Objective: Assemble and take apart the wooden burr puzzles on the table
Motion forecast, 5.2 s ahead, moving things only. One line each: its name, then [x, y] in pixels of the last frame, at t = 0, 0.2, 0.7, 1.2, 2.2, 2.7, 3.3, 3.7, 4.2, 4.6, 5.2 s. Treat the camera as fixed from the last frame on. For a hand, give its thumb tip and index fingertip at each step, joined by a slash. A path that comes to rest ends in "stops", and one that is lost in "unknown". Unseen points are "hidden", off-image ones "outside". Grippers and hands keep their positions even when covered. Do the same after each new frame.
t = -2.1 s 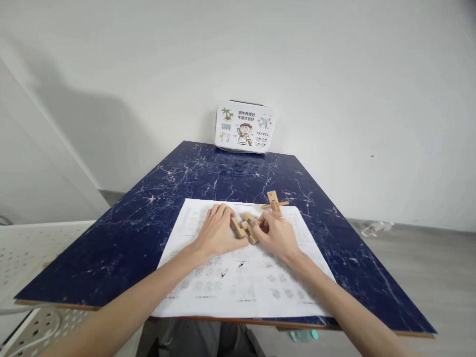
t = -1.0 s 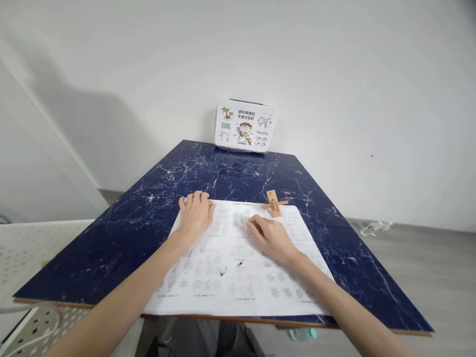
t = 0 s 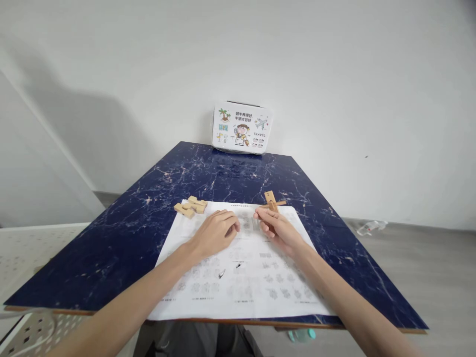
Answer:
brown three-plank wooden cross puzzle: [271, 201] [271, 202] [271, 202] [259, 211] [260, 233] [244, 228] [243, 218] stops
left hand: [232, 227]/[238, 233] [232, 227]/[239, 233] [232, 227]/[239, 233] [236, 222]/[242, 226] [245, 215]/[249, 226] [243, 238]/[255, 216] [249, 243]/[247, 203] [251, 243]/[247, 204] [252, 240]/[245, 208] stops
right hand: [258, 210]/[257, 216] [262, 207]/[264, 210] [267, 202]/[270, 209] [259, 227]/[255, 241] [263, 260]/[262, 271] [253, 236]/[257, 256] [252, 218]/[255, 235] [252, 218]/[255, 233] [250, 217]/[255, 226] stops

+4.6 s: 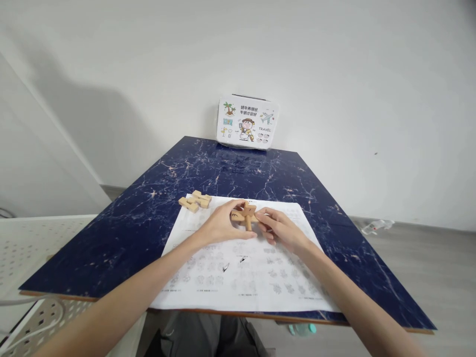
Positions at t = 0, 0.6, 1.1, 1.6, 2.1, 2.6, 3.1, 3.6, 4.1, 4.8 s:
left hand: [255, 235]/[250, 204] [256, 235]/[252, 206] [253, 226]/[246, 200] [254, 234]/[246, 201] [251, 234]/[248, 206] [252, 235]/[249, 206] [254, 243]/[250, 202] [253, 228]/[244, 207] [247, 216]/[238, 222] [246, 208]/[245, 218]
right hand: [255, 213]/[260, 222] [257, 213]/[261, 220] [250, 218]/[248, 214] [253, 218]/[249, 218] [254, 219]/[251, 220] [255, 220]/[252, 221] [257, 214]/[252, 214] [256, 213]/[255, 213] [266, 208]/[266, 210] [247, 232]/[254, 193]

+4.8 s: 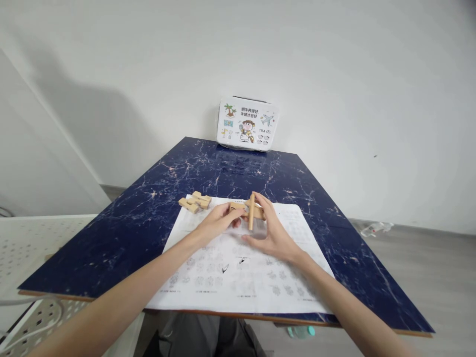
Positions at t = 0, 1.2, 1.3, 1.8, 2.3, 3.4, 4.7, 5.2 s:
brown three-plank wooden cross puzzle: [248, 210] [243, 214] [243, 213] [247, 210] [255, 213] [204, 237] [172, 227] [173, 227]
left hand: [247, 209]/[245, 219] [234, 210]/[229, 215] [234, 209]/[228, 214] [242, 209]/[242, 199] [250, 217]/[250, 201] [217, 245]/[208, 221] [155, 226]/[154, 220] [159, 231]/[161, 229]
right hand: [247, 233]/[254, 195] [251, 223]/[256, 197] [252, 223]/[256, 197] [245, 225]/[250, 200] [249, 225]/[251, 201] [259, 246]/[251, 226] [270, 268]/[264, 249] [272, 269]/[262, 255]

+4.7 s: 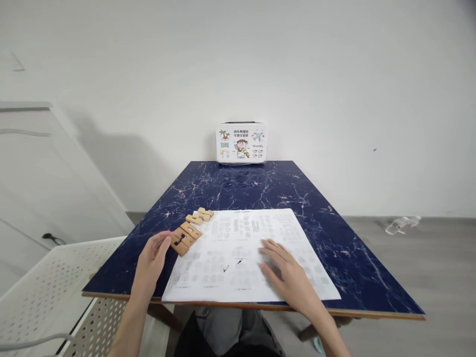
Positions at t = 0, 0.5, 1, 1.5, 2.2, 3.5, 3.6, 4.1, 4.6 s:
pale wooden block burr puzzle: [200, 216] [200, 216] [200, 216] [200, 216] [200, 216] [200, 216] [200, 216] [203, 214] [213, 215]
left hand: [172, 238]/[171, 234] [175, 242]/[177, 241] [176, 243]/[178, 242] [175, 244]/[178, 243] [174, 245]/[178, 242] [187, 237]/[188, 231] [200, 231]/[198, 221] [214, 219]/[203, 207] [221, 222]/[219, 210]

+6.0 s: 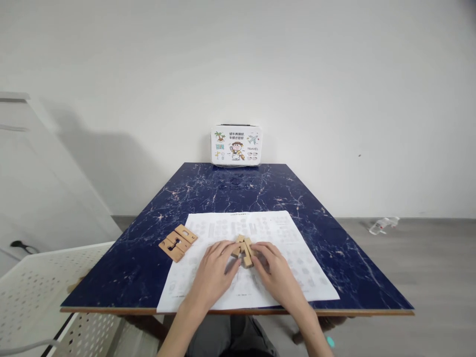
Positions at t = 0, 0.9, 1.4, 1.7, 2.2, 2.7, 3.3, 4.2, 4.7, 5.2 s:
pale wooden block burr puzzle: [242, 250] [237, 251] [234, 250] [233, 249] [228, 248] [228, 252] [228, 265] [225, 258] [226, 263] [226, 264]
left hand: [237, 260]/[243, 247] [232, 266]/[231, 255] [230, 264]/[230, 260] [228, 263]/[225, 259] [224, 263]/[220, 259] [225, 267]/[220, 266] [235, 286]/[227, 251] [231, 273]/[221, 245] [232, 281]/[223, 247] [232, 283]/[223, 250]
right hand: [256, 257]/[249, 250] [246, 259]/[238, 251] [242, 260]/[242, 257] [239, 261]/[238, 258] [236, 256]/[236, 253] [236, 259]/[233, 239] [238, 266]/[233, 251] [246, 259]/[251, 273] [243, 262]/[240, 275] [239, 264]/[225, 270]

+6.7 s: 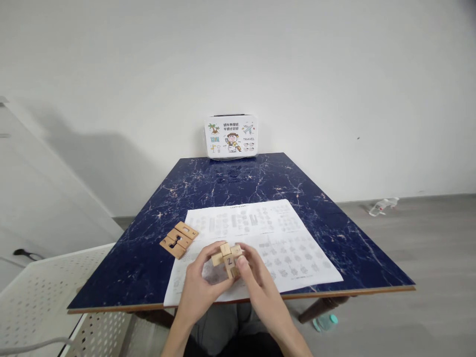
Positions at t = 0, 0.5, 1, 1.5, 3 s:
pale wooden block burr puzzle: [228, 259] [231, 268] [241, 254] [270, 211] [282, 206]
left hand: [231, 271]/[224, 246] [238, 287]/[231, 251] [236, 279]/[226, 238] [229, 260]/[229, 248] [228, 258]/[230, 256]
right hand: [240, 258]/[234, 249] [242, 259]/[250, 279] [250, 247]/[252, 273] [276, 211]/[275, 228] [264, 253]/[271, 269]

